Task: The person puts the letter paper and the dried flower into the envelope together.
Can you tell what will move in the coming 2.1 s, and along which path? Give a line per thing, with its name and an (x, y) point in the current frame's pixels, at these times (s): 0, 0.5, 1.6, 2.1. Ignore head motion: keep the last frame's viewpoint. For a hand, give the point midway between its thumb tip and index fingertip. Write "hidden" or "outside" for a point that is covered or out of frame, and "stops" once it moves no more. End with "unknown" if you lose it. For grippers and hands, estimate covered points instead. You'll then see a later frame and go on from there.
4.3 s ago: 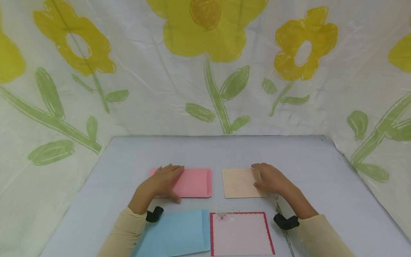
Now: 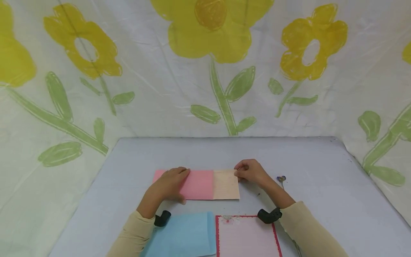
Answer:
right hand: (232, 172) (230, 173) (224, 173) unknown

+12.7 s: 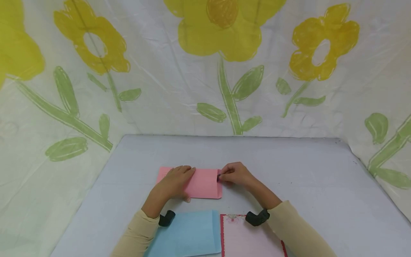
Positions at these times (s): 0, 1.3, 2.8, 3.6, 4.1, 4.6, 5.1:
left hand: (190, 185) (190, 185) (186, 236) stops
right hand: (217, 177) (214, 173) (273, 219) (269, 229) (264, 224) (267, 223) (266, 220)

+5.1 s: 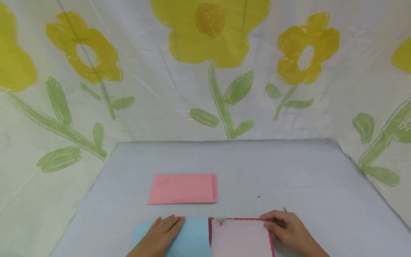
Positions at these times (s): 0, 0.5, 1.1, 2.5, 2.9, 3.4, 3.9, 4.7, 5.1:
red-bordered pink letter paper: (241, 239) (238, 239) (236, 239) (231, 239) (230, 238) (229, 238) (227, 238) (224, 238) (223, 238)
right hand: (261, 222) (257, 222) (255, 221) (251, 221) (249, 221) (246, 222) (243, 223) (238, 224) (236, 225)

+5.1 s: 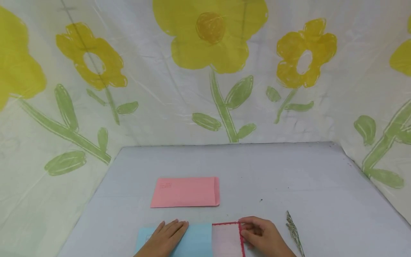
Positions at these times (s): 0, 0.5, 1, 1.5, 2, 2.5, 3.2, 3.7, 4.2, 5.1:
red-bordered pink letter paper: (225, 241) (224, 241) (222, 241) (220, 241) (218, 240) (216, 241) hidden hidden hidden hidden
green dried flower sprig: (294, 232) (294, 232) (294, 232) (294, 232) (294, 232) (294, 232) (294, 232) (294, 232) (294, 232) (271, 230)
right hand: (238, 227) (235, 229) (231, 229) (227, 229) (222, 229) (218, 231) (213, 237) (212, 243) unknown

